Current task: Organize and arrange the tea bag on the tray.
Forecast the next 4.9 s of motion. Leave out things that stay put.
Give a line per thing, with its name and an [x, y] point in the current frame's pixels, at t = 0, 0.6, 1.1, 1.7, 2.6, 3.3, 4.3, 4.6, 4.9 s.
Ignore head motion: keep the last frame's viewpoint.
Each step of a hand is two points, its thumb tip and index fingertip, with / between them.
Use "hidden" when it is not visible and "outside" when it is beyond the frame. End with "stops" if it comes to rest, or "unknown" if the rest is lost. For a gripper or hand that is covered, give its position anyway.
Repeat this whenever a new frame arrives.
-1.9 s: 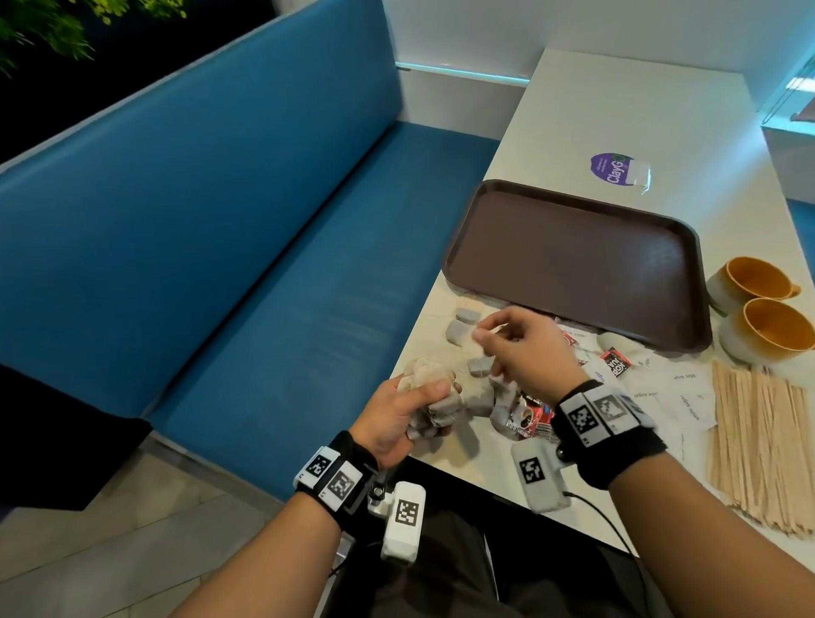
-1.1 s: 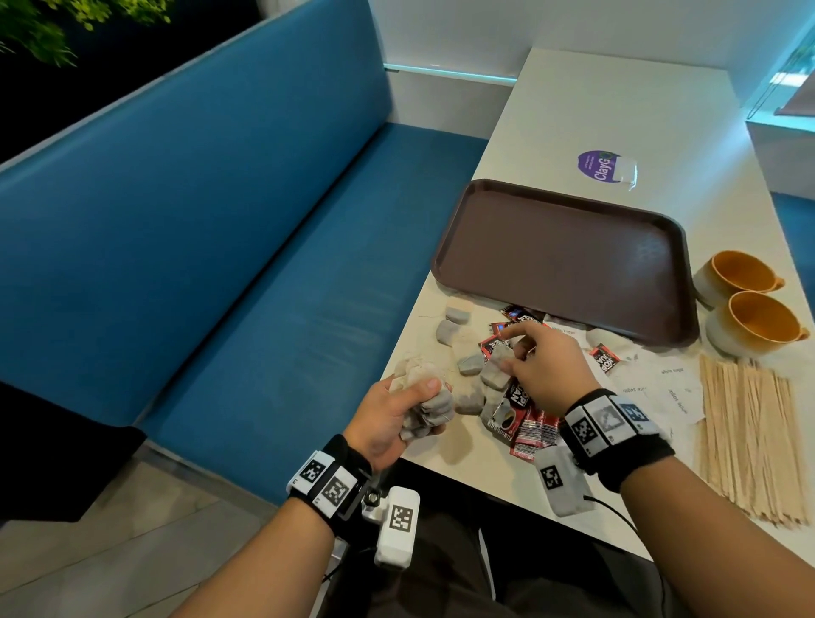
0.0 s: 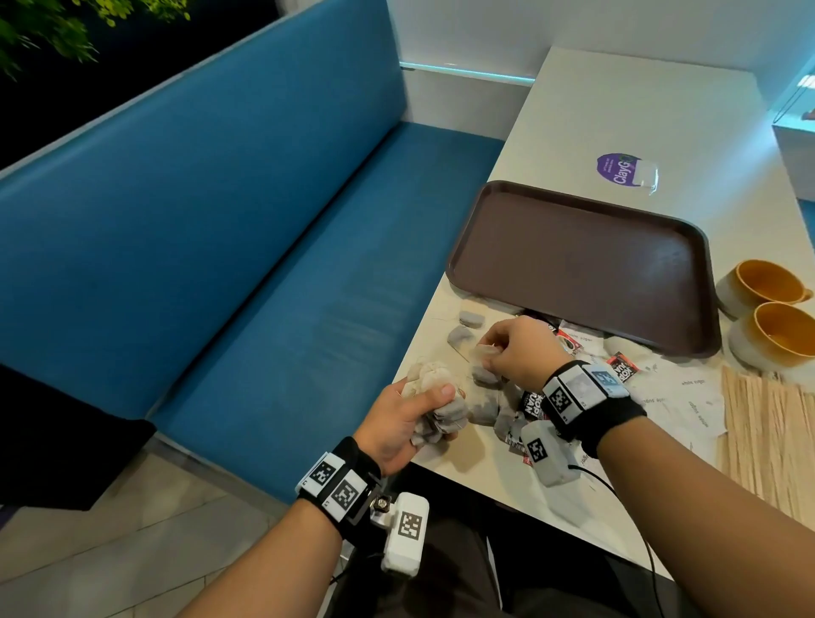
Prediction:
bunch of tea bags: [434, 403] [429, 402] [439, 412] [435, 405] [435, 385] [467, 328] [456, 317] [459, 309] [458, 308]
tea bag: [481, 354] [455, 400] [446, 388] hidden hidden hidden hidden hidden hidden
tea bag: [460, 338] [460, 338] [460, 338] [460, 338] [494, 337] [539, 278] [503, 193] [500, 185] [500, 185]
left hand: [452, 389]/[443, 403] [449, 389]/[458, 389] [443, 363]/[469, 378] [451, 377]/[447, 398] [453, 365]/[465, 367] [482, 300]/[485, 325] [470, 298]/[464, 316] [468, 292]/[469, 299] [469, 292]/[469, 300]
right hand: [490, 357]/[479, 351] [463, 395]/[463, 383] [445, 395]/[449, 374] [485, 371]/[478, 357] [503, 326]/[503, 328] [547, 272]/[548, 276] [508, 184]/[510, 186] [502, 176]/[506, 174] [503, 194]/[511, 191]

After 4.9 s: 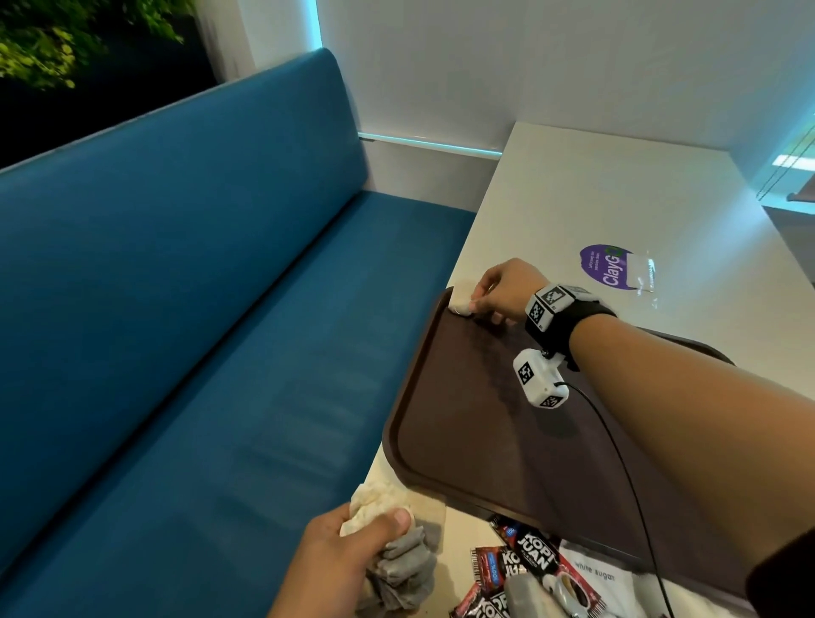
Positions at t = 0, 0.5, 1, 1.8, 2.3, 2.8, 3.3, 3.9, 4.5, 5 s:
bunch of tea bags: [392, 545] [382, 554] outside outside outside [362, 607] [367, 605] [369, 594] outside outside
tea bag: hidden hidden hidden hidden outside [512, 357] [460, 324] [458, 309] stops
left hand: [409, 516]/[412, 518] [410, 522]/[392, 538] outside outside outside [401, 607]/[399, 576] outside/[408, 579] outside/[410, 580] outside/[398, 600] outside
right hand: [467, 308]/[478, 303] [510, 311]/[512, 313] outside outside outside [520, 339]/[519, 350] [468, 309]/[472, 310] [462, 316]/[461, 306] [466, 426]/[461, 420] outside

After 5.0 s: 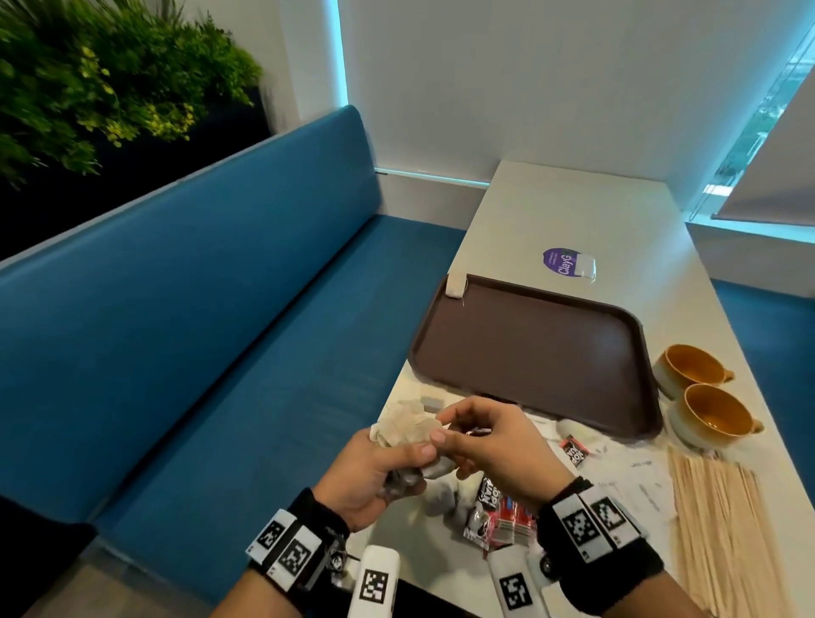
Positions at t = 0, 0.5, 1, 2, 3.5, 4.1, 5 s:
bunch of tea bags: [407, 447] [413, 462] [393, 441] [395, 436] [393, 434] [408, 465] [403, 468]
tea bag: hidden [456, 461] [468, 397] [452, 295] stops
tea bag: hidden hidden hidden hidden hidden [446, 462] [454, 437]
left hand: [438, 453]/[440, 436] [439, 444]/[446, 439] [413, 432]/[411, 430] [406, 418]/[410, 438] [413, 419]/[403, 426] [429, 454]/[441, 439] [419, 442]/[432, 445]
right hand: [432, 438]/[439, 428] [460, 448]/[457, 448] [472, 388]/[468, 391] [459, 294]/[460, 292] [434, 377]/[438, 371] [454, 446]/[453, 449] [468, 423]/[467, 428]

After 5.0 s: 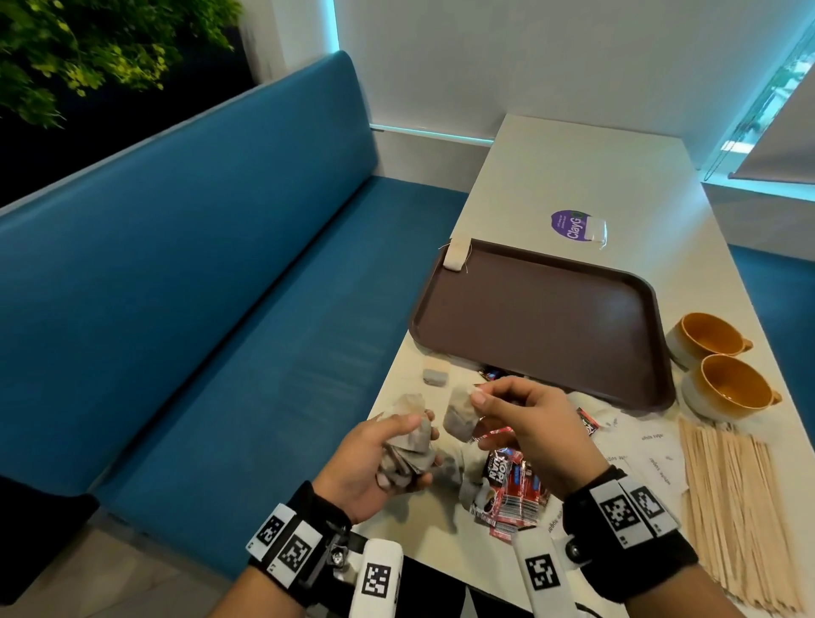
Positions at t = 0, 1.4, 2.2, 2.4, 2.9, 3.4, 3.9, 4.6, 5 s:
bunch of tea bags: [406, 445] [397, 410] [395, 408] [391, 405] [417, 433] [425, 457] [429, 459] [397, 430] [393, 415]
tea bag: [461, 413] [453, 263] stops
tea bag: hidden hidden hidden hidden hidden hidden [466, 456] [474, 351] [468, 277]
left hand: [424, 418]/[437, 421] [416, 392]/[418, 401] [415, 391]/[416, 396] [406, 386]/[414, 386] [438, 438]/[449, 420] [455, 451]/[451, 443] [461, 471]/[461, 444] [413, 412]/[422, 422] [406, 402]/[417, 408]
right hand: [475, 399]/[475, 404] [460, 252]/[464, 249] [459, 266]/[464, 257] [463, 278]/[464, 272] [467, 410]/[467, 400] [465, 465]/[466, 457] [469, 445]/[473, 451] [482, 350]/[485, 349] [472, 271]/[476, 277]

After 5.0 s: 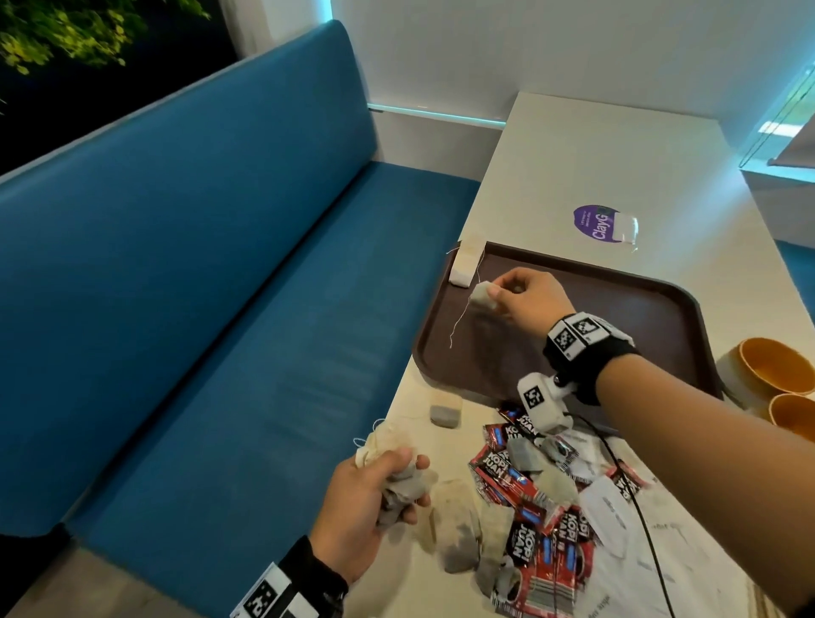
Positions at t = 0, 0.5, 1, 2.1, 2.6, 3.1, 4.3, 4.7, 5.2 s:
bunch of tea bags: [395, 471] [391, 473] [390, 470] [424, 534] [437, 538] [406, 496] [397, 480] [395, 479] [396, 487]
tea bag: [484, 296] [456, 284] [458, 278] [468, 294] [468, 294] [468, 294] hidden hidden hidden
tea bag: hidden hidden hidden hidden [487, 509] [501, 434] [455, 288] stops
left hand: [410, 455]/[423, 462] [415, 455]/[427, 472] [421, 456]/[426, 471] [446, 535]/[465, 520] [466, 527]/[485, 530] [422, 478]/[439, 489] [417, 476]/[425, 495] [424, 470]/[426, 493] [401, 494]/[433, 490]
right hand: [488, 286]/[492, 294] [463, 269]/[466, 273] [455, 293]/[459, 280] [466, 481]/[466, 459] [507, 487]/[504, 493] [521, 425]/[522, 426] [461, 273]/[471, 266] [451, 295]/[455, 282] [483, 368]/[481, 362]

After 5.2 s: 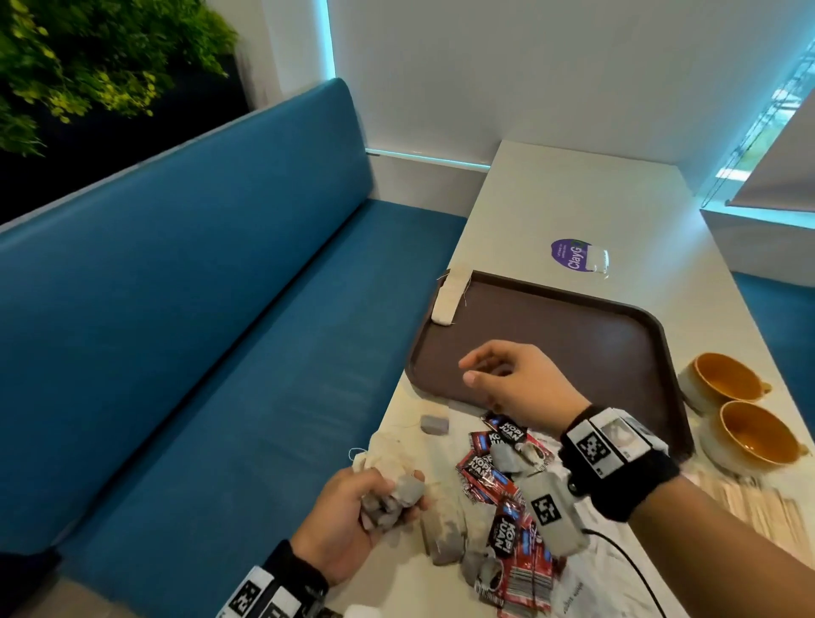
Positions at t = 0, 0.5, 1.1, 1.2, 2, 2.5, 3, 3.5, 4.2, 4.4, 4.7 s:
bunch of tea bags: [388, 484] [421, 512] [432, 525] [432, 524] [390, 485] [388, 482] [390, 481] [391, 484] [433, 515] [433, 519] [434, 509]
tea bag: hidden hidden [473, 507] [471, 507] [454, 331] [437, 331] [439, 319] stops
tea bag: hidden hidden hidden hidden hidden hidden hidden hidden hidden [468, 511] [481, 496]
left hand: [393, 491]/[422, 487] [452, 521]/[461, 499] [475, 545]/[476, 514] [474, 543]/[475, 512] [409, 475]/[418, 479] [412, 470]/[421, 485] [413, 471]/[422, 487] [414, 474]/[420, 483] [461, 492]/[476, 504] [470, 493]/[477, 507] [477, 538]/[482, 509]
right hand: [466, 376]/[464, 370] [460, 500]/[466, 481] [488, 497]/[479, 506] [486, 497]/[479, 504] [468, 327]/[466, 331] [446, 317]/[447, 322] [432, 326]/[440, 319] [445, 319]/[447, 316] [457, 546]/[465, 496] [468, 550]/[473, 509] [484, 513]/[489, 518]

